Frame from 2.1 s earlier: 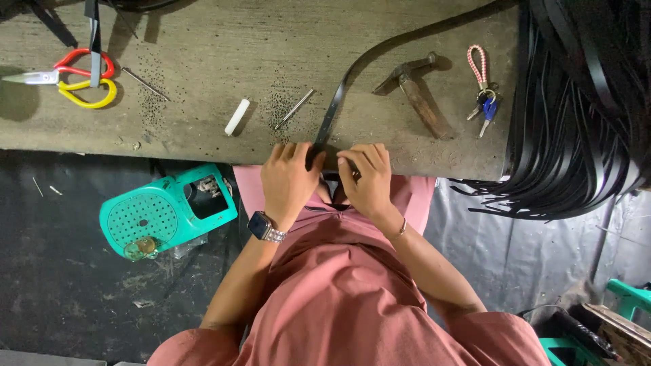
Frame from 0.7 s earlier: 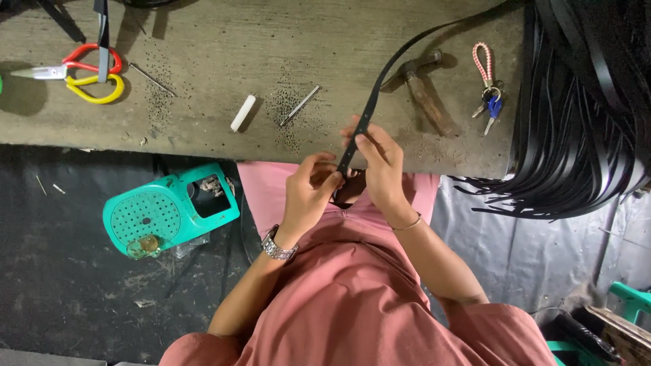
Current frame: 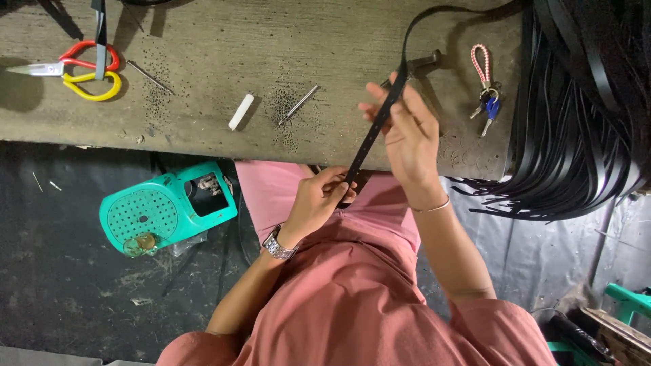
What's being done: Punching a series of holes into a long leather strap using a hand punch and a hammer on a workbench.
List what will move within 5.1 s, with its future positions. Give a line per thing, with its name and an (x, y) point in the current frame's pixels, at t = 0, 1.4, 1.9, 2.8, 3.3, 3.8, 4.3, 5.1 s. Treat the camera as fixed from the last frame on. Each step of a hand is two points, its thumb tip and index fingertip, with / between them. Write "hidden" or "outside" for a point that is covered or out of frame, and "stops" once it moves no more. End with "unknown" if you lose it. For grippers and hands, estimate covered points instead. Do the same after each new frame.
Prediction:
long black leather strap: (392, 97) (350, 86) (353, 90) (355, 90) (356, 88) (356, 85) (362, 77) (412, 96)
left hand: (347, 186)/(351, 172) (447, 293)/(447, 285) (441, 297)/(434, 285) (433, 299)/(430, 285) (431, 292)/(429, 286) (434, 301)/(435, 292) (432, 300)/(441, 293) (405, 111)/(407, 128)
right hand: (396, 105)/(393, 75) (353, 96)/(353, 76) (359, 101)/(357, 79) (360, 100)/(358, 80) (360, 103)/(358, 83) (358, 100)/(360, 79) (360, 97)/(362, 78) (385, 162)/(370, 164)

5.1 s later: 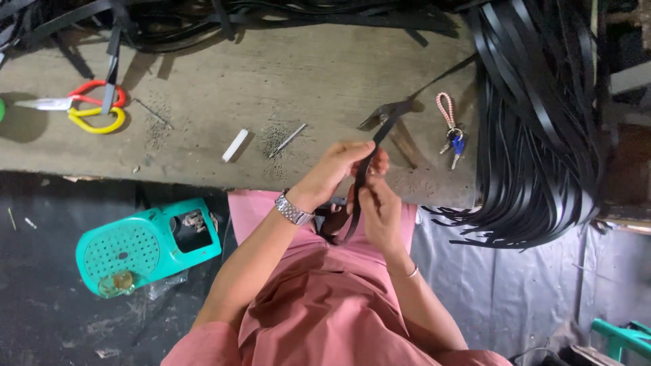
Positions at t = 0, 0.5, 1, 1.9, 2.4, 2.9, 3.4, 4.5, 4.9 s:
long black leather strap: (384, 130) (321, 36) outside hidden hidden hidden hidden hidden hidden
long black leather strap: hidden hidden hidden hidden (535, 218) (489, 180) (454, 134) (337, 98) (329, 96)
thin metal hole punch: (289, 140) (289, 140) (289, 140) (289, 140) (289, 140) (289, 140) (289, 140) (289, 140) (285, 122)
left hand: (379, 143)/(382, 158) outside outside (431, 197)/(433, 199) (431, 199)/(433, 200) (442, 202)/(437, 206) (384, 190)/(379, 192) (306, 155)/(305, 136) (281, 131)/(276, 133)
right hand: (363, 187)/(350, 189) (446, 109)/(438, 114) unknown

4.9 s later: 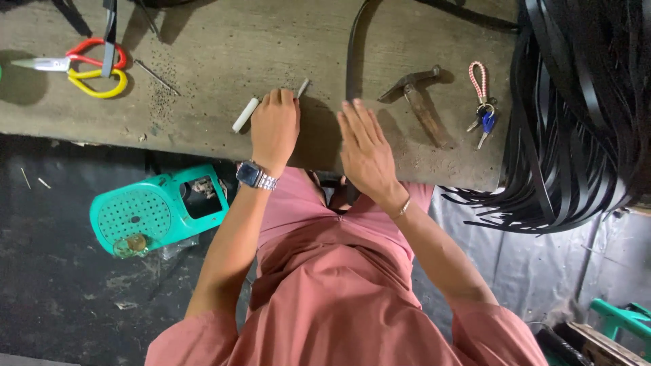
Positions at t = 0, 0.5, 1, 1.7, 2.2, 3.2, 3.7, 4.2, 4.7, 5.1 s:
long black leather strap: (351, 66) (326, 74) (362, 74) (362, 68) (360, 69) (365, 70) stops
thin metal hole punch: (300, 94) (254, 95) (280, 123) (321, 130) (328, 122) (348, 110) (348, 112) (349, 112) (350, 115) (353, 117)
left hand: (296, 104)/(290, 106) (248, 106)/(259, 109) (276, 133)/(290, 129) (318, 128)/(322, 126) (326, 119)/(330, 117) (348, 108)/(350, 106) (349, 110)/(351, 106) (349, 111)/(351, 107) (352, 117)/(354, 114) (354, 123)/(354, 122)
right hand: (345, 139)/(340, 114) (292, 164)/(295, 123) (367, 141)/(354, 117) (352, 128)/(356, 97) (344, 157)/(354, 112) (347, 147)/(358, 104) stops

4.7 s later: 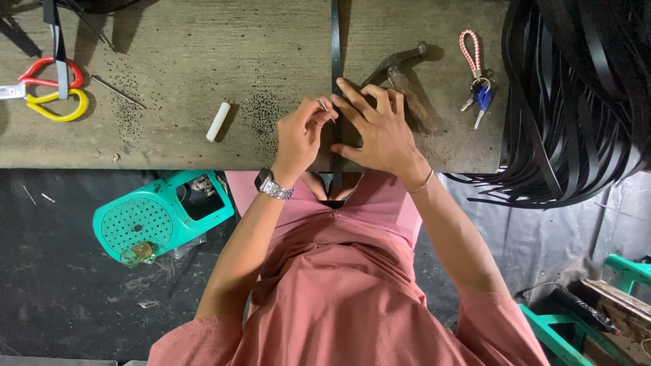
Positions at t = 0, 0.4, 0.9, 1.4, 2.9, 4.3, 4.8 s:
long black leather strap: (337, 61) (335, 61) (334, 68) (334, 68) (334, 68) (330, 73) (330, 74)
thin metal hole punch: (327, 110) (330, 111) (341, 120) (339, 119) (339, 118) (321, 107) (321, 108)
wooden-handled hammer: (405, 87) (405, 87) (405, 87) (409, 109) (413, 93) (409, 101) (409, 101)
left hand: (328, 112)/(330, 109) (332, 117)/(332, 117) (339, 118)/(343, 119) (338, 120)/(338, 127) (337, 119)/(341, 123) (323, 108)/(327, 112) (323, 108)/(327, 113)
right hand: (329, 146)/(333, 97) (331, 148)/(334, 97) (355, 127)/(361, 89) (405, 128)/(415, 129) (412, 105)/(421, 82) (321, 154)/(333, 113) (322, 153)/(334, 113)

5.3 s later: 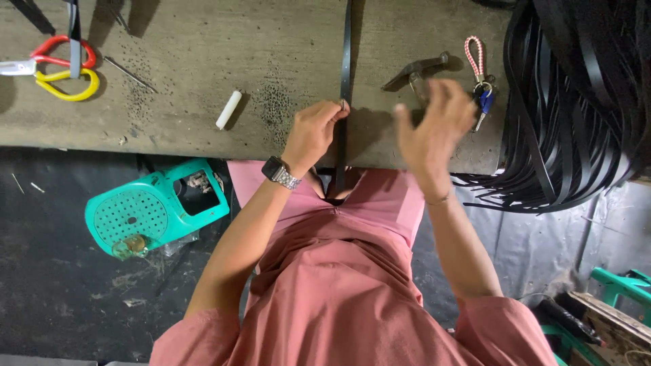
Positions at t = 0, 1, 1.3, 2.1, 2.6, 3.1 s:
thin metal hole punch: (343, 107) (348, 112) (349, 110) (335, 98) (336, 100) (331, 99)
left hand: (342, 111)/(346, 116) (345, 112)/(349, 117) (346, 111)/(350, 114) (335, 98)/(340, 102) stops
right hand: (393, 107)/(415, 92) (419, 106)/(437, 95) (387, 111)/(392, 90) (335, 141)/(347, 107) stops

